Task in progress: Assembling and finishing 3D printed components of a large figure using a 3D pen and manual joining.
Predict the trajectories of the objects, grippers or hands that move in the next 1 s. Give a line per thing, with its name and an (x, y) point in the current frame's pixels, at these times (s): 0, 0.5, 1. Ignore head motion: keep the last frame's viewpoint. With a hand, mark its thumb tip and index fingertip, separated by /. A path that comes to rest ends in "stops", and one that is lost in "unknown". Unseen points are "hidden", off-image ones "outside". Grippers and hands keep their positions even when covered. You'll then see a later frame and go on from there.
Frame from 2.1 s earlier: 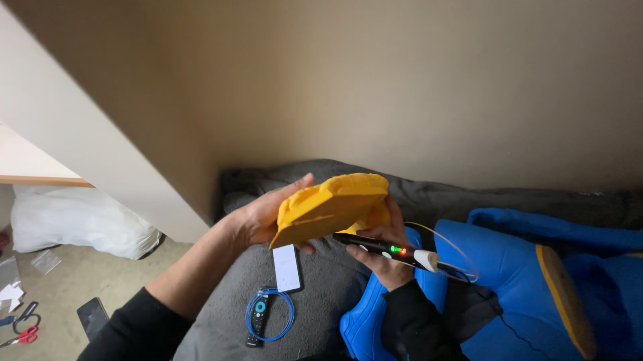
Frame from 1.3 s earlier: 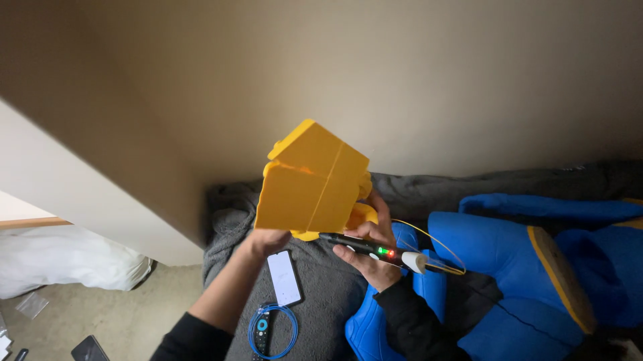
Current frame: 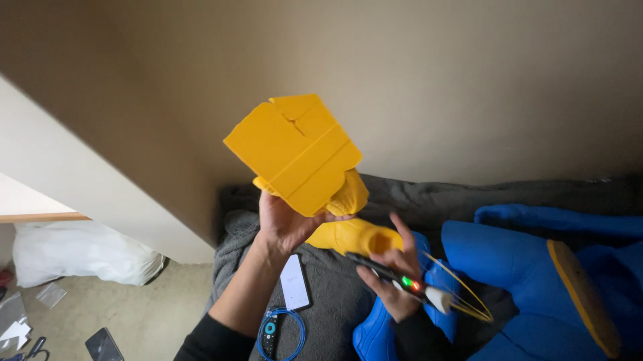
yellow 3D printed hand on flat base: (296, 157) (211, 241) (263, 292)
yellow 3D printed arm: (352, 238) (337, 285) (318, 299)
black and white 3D pen with yellow filament: (402, 282) outside (392, 357)
left hand: (274, 166)/(320, 153) (205, 255)/(234, 234) (253, 317)/(279, 292)
right hand: (361, 270)/(377, 265) (392, 349)/(395, 337) (371, 360)/(364, 345)

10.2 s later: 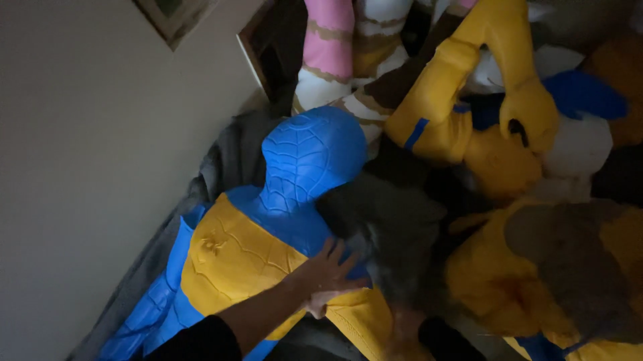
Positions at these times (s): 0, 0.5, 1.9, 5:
yellow 3D printed arm: (362, 323) (371, 326) (380, 344) outside
left hand: (314, 316)/(367, 284) (318, 319)/(367, 287) (311, 289)/(348, 264) outside
right hand: (377, 351)/(374, 316) (371, 322)/(362, 290) outside/(390, 334) outside

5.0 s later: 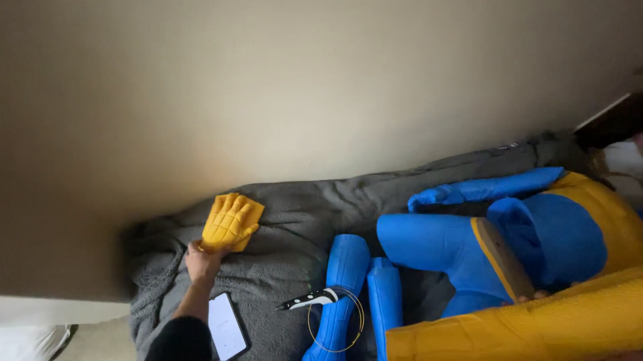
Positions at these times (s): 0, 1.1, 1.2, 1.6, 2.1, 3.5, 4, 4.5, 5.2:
yellow 3D printed hand on flat base: (231, 223) outside outside outside outside outside outside outside outside
yellow 3D printed arm: (532, 329) outside outside (620, 290) (599, 278) outside outside outside outside
left hand: (229, 249)/(199, 242) outside outside outside outside outside outside outside outside
right hand: (550, 355)/(509, 298) outside outside outside/(613, 233) outside/(600, 234) outside outside outside outside

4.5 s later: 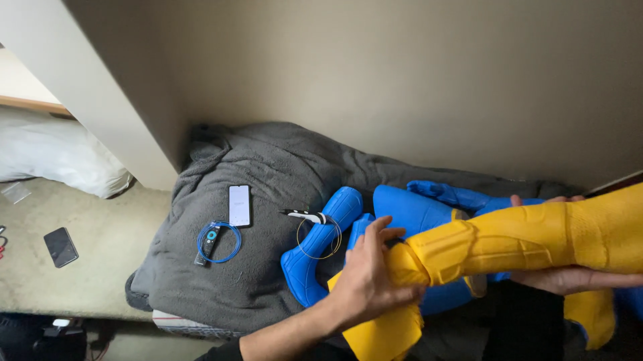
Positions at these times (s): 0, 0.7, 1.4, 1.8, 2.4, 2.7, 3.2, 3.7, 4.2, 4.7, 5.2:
yellow 3D printed hand on flat base: (382, 313) (381, 321) (338, 317) (284, 306) (284, 306) (284, 306) (273, 296) (267, 309) (225, 296) (235, 305) (187, 279)
yellow 3D printed arm: (537, 239) (538, 248) (564, 161) (519, 229) (467, 216) (376, 161) (226, 157) (209, 172) (233, 189) (238, 189) (213, 126)
left hand: (418, 291)/(387, 217) (415, 297)/(400, 235) (373, 245)/(384, 237) (340, 354)/(342, 341) (332, 258)/(334, 234) (331, 258)/(338, 225) (239, 223)/(237, 205) (203, 220)/(203, 199) (241, 223)/(228, 209) (250, 226)/(224, 209) (222, 194)/(201, 165)
right hand: (640, 278)/(581, 209) outside/(598, 218) outside/(590, 127) (550, 249)/(543, 209) (487, 241)/(480, 210) (376, 184)/(382, 170) (268, 309)/(293, 287) (281, 318)/(293, 295) (250, 292)/(270, 273) (261, 292)/(280, 283) (209, 279)/(232, 254)

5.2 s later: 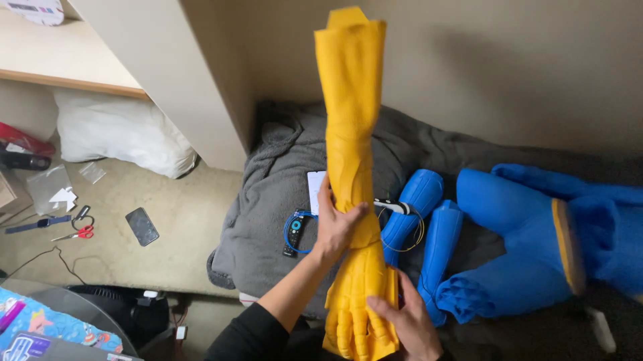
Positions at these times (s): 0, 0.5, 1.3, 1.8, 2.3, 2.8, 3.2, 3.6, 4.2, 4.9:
yellow 3D printed hand on flat base: (362, 304) (360, 301) (374, 260) (346, 276) (345, 260) (373, 244) (383, 297) (411, 348) outside outside
yellow 3D printed arm: (351, 130) (304, 95) (233, 120) (176, 135) (172, 107) (335, 55) (387, 70) (419, 103) (385, 123) (357, 122)
left hand: (366, 206)/(334, 171) (343, 188)/(309, 144) (283, 228)/(246, 177) (241, 244)/(200, 199) (272, 210)/(259, 180) (364, 162)/(341, 110) (381, 180)/(358, 117) (413, 221)/(397, 166) (393, 269)/(370, 189) (373, 260)/(373, 211)
right hand: (371, 298)/(375, 266) (374, 247)/(369, 222) (361, 284)/(373, 251) (356, 279)/(343, 250) (349, 273)/(350, 253) (353, 245)/(365, 199) (373, 271)/(367, 226) (395, 303)/(383, 253) (385, 329)/(379, 272) (373, 310)/(379, 268)

